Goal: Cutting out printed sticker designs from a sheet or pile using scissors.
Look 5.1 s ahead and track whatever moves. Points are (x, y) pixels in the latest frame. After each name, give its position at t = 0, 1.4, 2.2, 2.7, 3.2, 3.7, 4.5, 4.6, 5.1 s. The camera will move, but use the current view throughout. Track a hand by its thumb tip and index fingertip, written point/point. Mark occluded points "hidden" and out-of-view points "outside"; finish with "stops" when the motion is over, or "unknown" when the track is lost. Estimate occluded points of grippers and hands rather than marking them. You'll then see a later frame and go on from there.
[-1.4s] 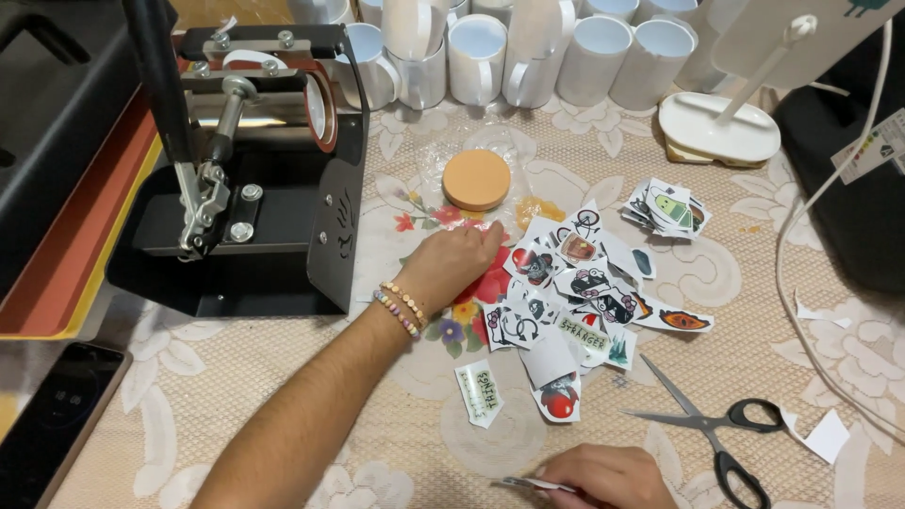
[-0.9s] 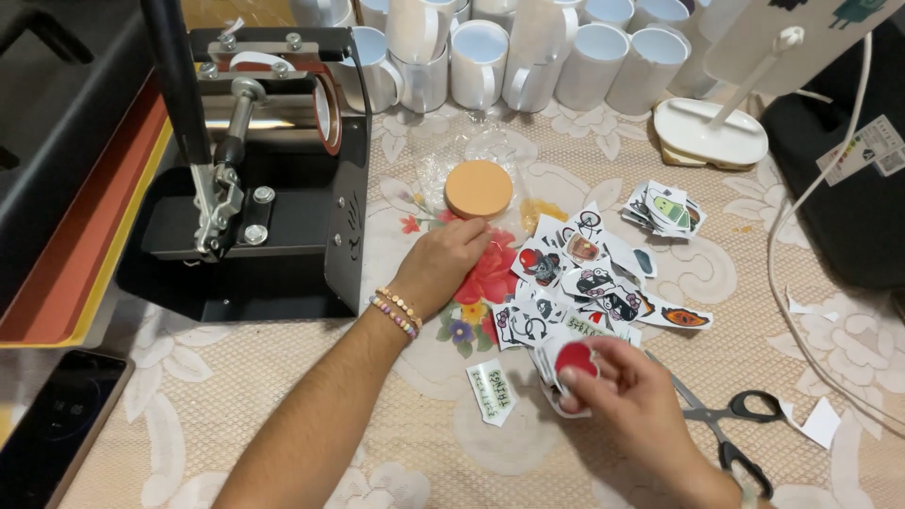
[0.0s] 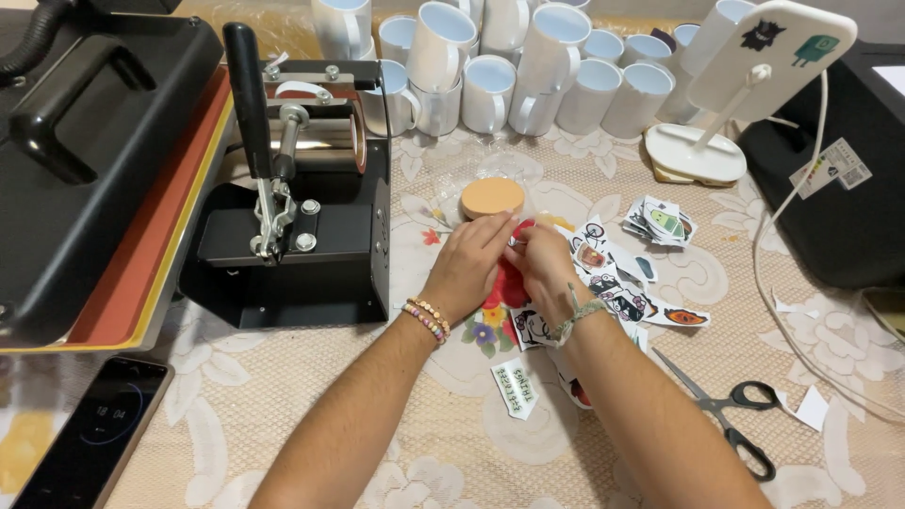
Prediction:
black-handled scissors: (714, 406) (714, 406) (731, 430) (774, 461) (677, 409) (724, 369) (744, 359) (702, 373) (637, 437)
green Stranger Things sticker: (515, 387) (515, 387) (515, 405) (563, 407) (594, 404) (592, 390) (625, 392) (614, 382) (598, 368)
left hand: (491, 256)/(517, 221) (543, 366)/(526, 360) (512, 412)/(532, 391) (580, 420)/(549, 432) (619, 419)/(603, 429) (633, 392)/(624, 388) (638, 402)/(635, 412) (632, 390)/(585, 415) (614, 374)/(553, 402)
right hand: (520, 241)/(529, 232) (732, 419)/(723, 392) (774, 473)/(736, 421) outside/(736, 469) (610, 436)/(644, 433) (637, 404)/(674, 398) (675, 376)/(699, 369) (680, 410)/(671, 350) (595, 493)/(618, 478)

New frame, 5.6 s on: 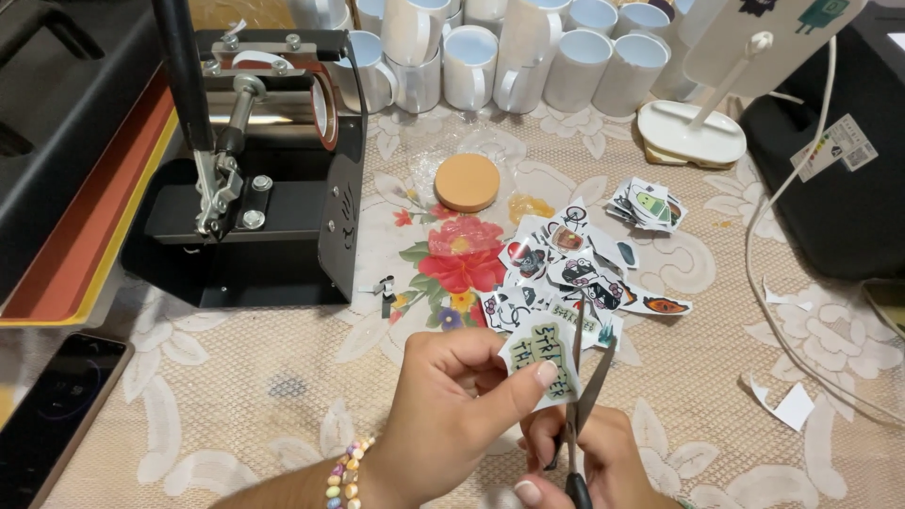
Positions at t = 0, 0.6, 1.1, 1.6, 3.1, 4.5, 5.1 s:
green Stranger Things sticker: (542, 363) (541, 364) (541, 363) (542, 364) (535, 375) (537, 372) (537, 385)
left hand: (550, 369)/(470, 403) (550, 371)/(500, 404) (550, 371)/(490, 400) (554, 376)/(461, 394) (544, 387)/(467, 395) (548, 385)/(451, 369) (547, 397)/(472, 406)
right hand: (520, 481)/(552, 468) (521, 479)/(554, 463) (528, 477)/(556, 466) (531, 479)/(563, 472) (521, 491)/(560, 490) stops

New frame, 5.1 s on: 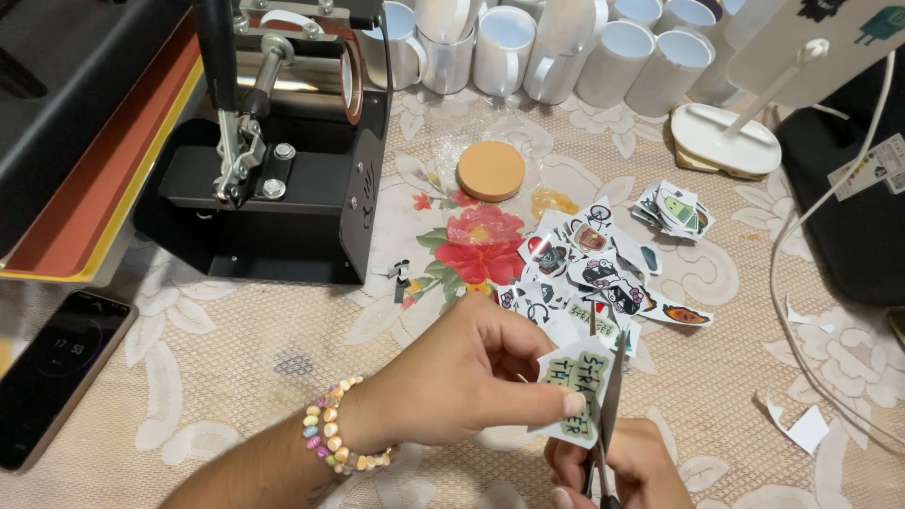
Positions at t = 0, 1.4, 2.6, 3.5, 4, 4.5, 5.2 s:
black-handled scissors: (598, 447) (613, 428) (617, 424) (603, 438) (604, 437) (619, 423) (618, 412)
green Stranger Things sticker: (574, 390) (589, 386) (591, 394) (565, 409) (567, 414) (585, 417) (599, 427)
left hand: (582, 404)/(502, 406) (597, 398)/(585, 406) (599, 375)/(566, 401) (581, 398)/(576, 396) (586, 404)/(575, 404) (595, 405)/(591, 407) (598, 416)/(582, 423)
right hand: (544, 485)/(583, 495) (558, 461)/(595, 486) (561, 458)/(580, 466) (553, 479)/(595, 496) (557, 477)/(590, 489) (561, 465)/(586, 487) (563, 473)/(578, 492)

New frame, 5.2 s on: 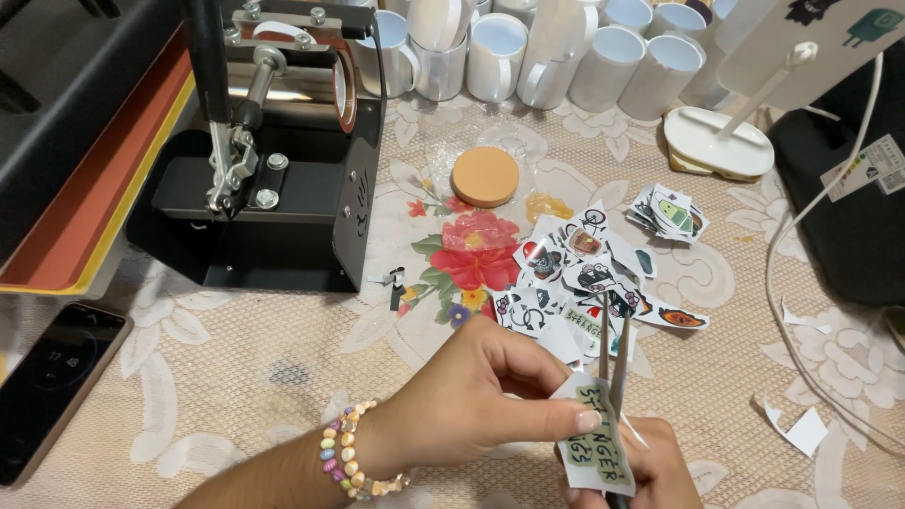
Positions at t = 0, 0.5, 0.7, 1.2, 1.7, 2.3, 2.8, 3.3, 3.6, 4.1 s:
black-handled scissors: (614, 417) (612, 417) (612, 420) (605, 429) (592, 425) (596, 420) (604, 421) (610, 414) stops
green Stranger Things sticker: (593, 433) (580, 420) (571, 413) (550, 384) (530, 358) (539, 368) (550, 376) (555, 378) (555, 377) (554, 365)
left hand: (592, 422)/(576, 429) (587, 416)/(579, 420) (580, 406)/(583, 400) (568, 376)/(553, 384) (564, 359)/(559, 359) (583, 378)/(575, 411) (592, 389)/(583, 423) (596, 389)/(586, 422) (597, 389)/(584, 426) (583, 379)/(579, 381)
right hand: (559, 479)/(575, 498) (559, 469)/(577, 480) (561, 466)/(583, 484) (552, 471)/(586, 495) (542, 476)/(580, 500) (544, 471)/(573, 473) (549, 471)/(586, 474) stops

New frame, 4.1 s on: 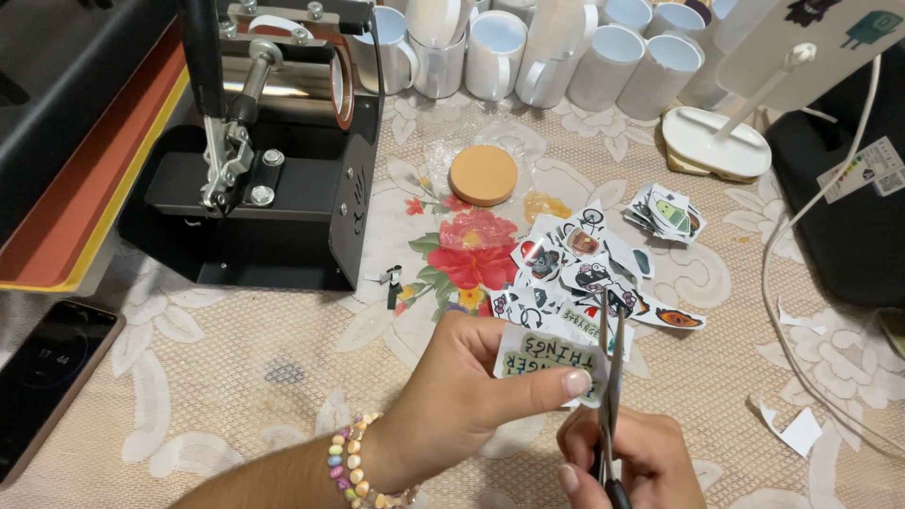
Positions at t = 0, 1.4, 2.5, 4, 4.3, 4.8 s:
black-handled scissors: (607, 416) (593, 428) (602, 425) (613, 419) stops
green Stranger Things sticker: (553, 366) (564, 363) (564, 368) (560, 375) (559, 383) (560, 393)
left hand: (583, 381)/(579, 382) (584, 385)/(508, 408) (588, 396)/(569, 403) (583, 395)/(568, 399) (584, 403)/(589, 399) (590, 412)/(593, 408)
right hand: (555, 465)/(588, 482) (543, 485)/(577, 491) (551, 480)/(586, 489) (560, 468)/(592, 488) stops

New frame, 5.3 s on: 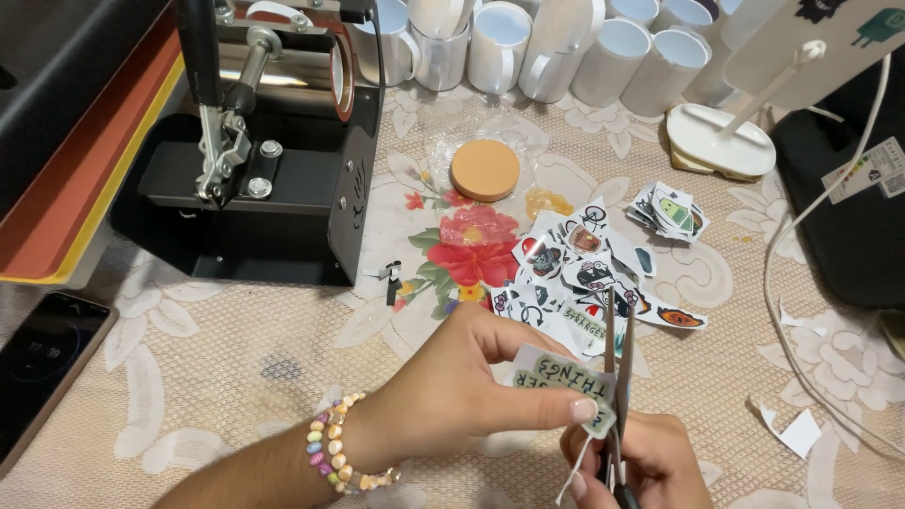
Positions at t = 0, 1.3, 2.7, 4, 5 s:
left hand: (590, 412)/(588, 406) (577, 383)/(543, 398) (581, 392)/(572, 397) (586, 378)/(583, 384) (589, 389)/(584, 398)

